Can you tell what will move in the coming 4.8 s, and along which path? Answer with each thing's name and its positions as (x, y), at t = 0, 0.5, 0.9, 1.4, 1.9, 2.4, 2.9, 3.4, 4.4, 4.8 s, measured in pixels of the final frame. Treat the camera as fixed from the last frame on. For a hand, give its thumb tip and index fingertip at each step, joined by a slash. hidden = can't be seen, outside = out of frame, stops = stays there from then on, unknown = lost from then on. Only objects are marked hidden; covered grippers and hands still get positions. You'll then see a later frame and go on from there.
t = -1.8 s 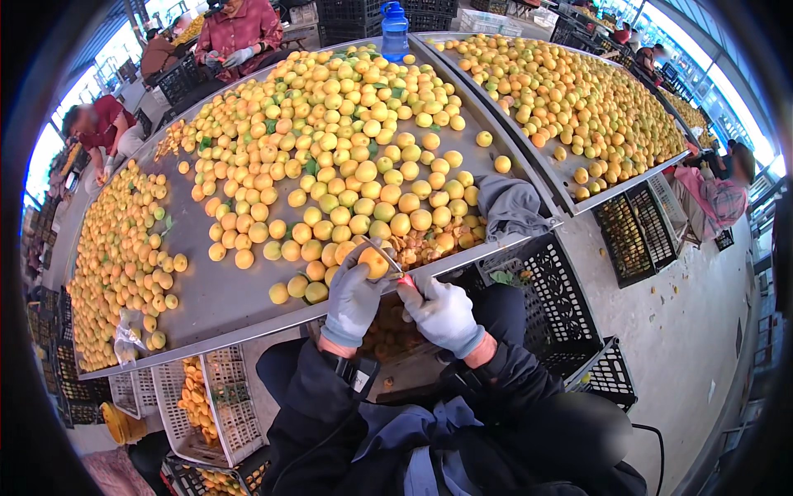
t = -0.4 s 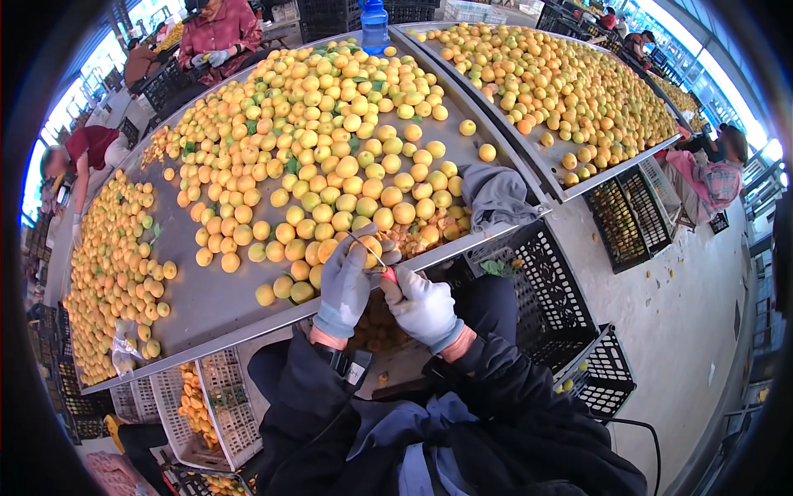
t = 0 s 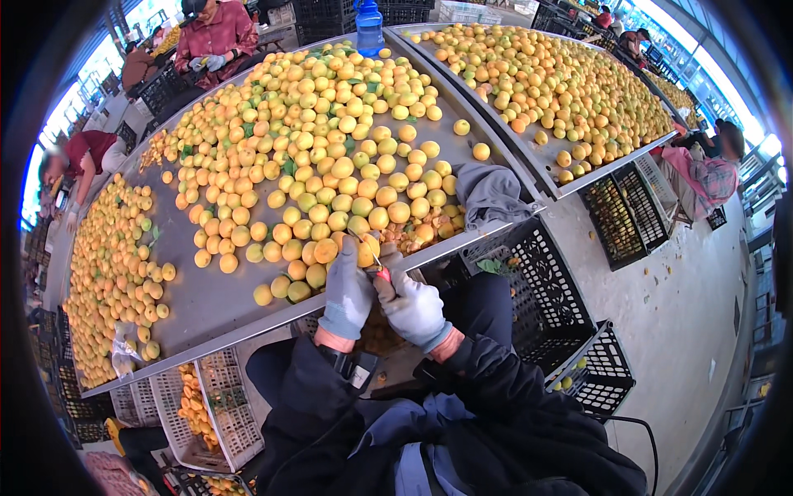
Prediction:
red-handled curved knife: (379, 264) (382, 265) (380, 260) (381, 258) (378, 250) (368, 252) (373, 222) (358, 220) (366, 220) (381, 216)
left hand: (345, 240)/(372, 236) (353, 236)/(375, 238) (354, 236)/(374, 233) (352, 232)/(371, 228) (353, 226)/(367, 231) (346, 229)/(365, 231) (351, 239)/(357, 229) (343, 246)/(357, 244) (353, 248)/(358, 240) (352, 261)/(351, 251)
right hand: (378, 276)/(390, 282) (381, 280)/(394, 285) (381, 274)/(395, 281) (382, 271)/(398, 278) (374, 268)/(389, 269) (375, 257)/(375, 283) (367, 240)/(373, 252) (356, 255)/(368, 259) (362, 252)/(362, 259) (372, 249)/(374, 265)

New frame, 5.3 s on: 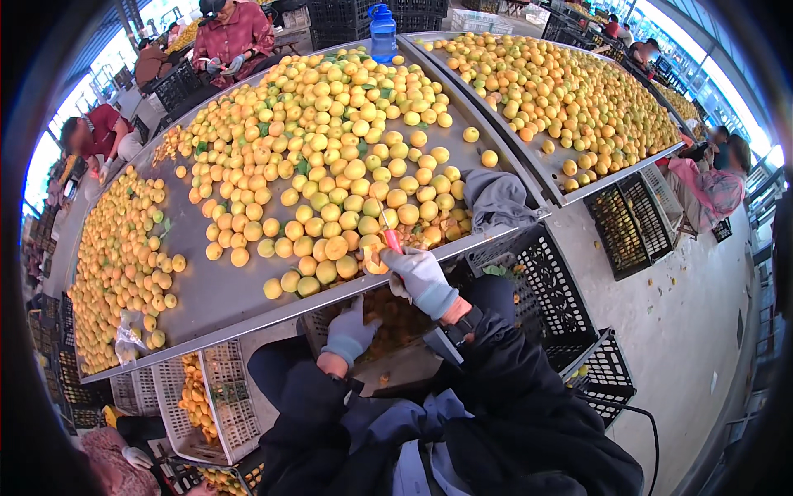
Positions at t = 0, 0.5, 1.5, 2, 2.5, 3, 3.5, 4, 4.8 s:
red-handled curved knife: (388, 229) (383, 240) (363, 255) (376, 229) (382, 175) (434, 218) (455, 214) (459, 222) (446, 225)
yellow-orange apricot: (374, 258) (374, 269) (368, 279) (367, 257) (319, 210) (334, 282) hidden hidden hidden
left hand: (376, 318)/(360, 297) (374, 289)/(365, 251) (384, 293)/(381, 269) (376, 265)/(373, 250) (311, 206)/(320, 210) (341, 287)/(351, 272) (368, 285)/(365, 275) (398, 260)/(400, 250) (344, 256)/(330, 234)
right hand: (386, 249)/(390, 269) (383, 263)/(385, 282) (377, 280)/(377, 273) (386, 262)/(377, 260) (377, 201)/(373, 204) (431, 245)/(424, 245) (451, 242)/(444, 239) (457, 252)/(449, 250) (445, 255)/(445, 262)

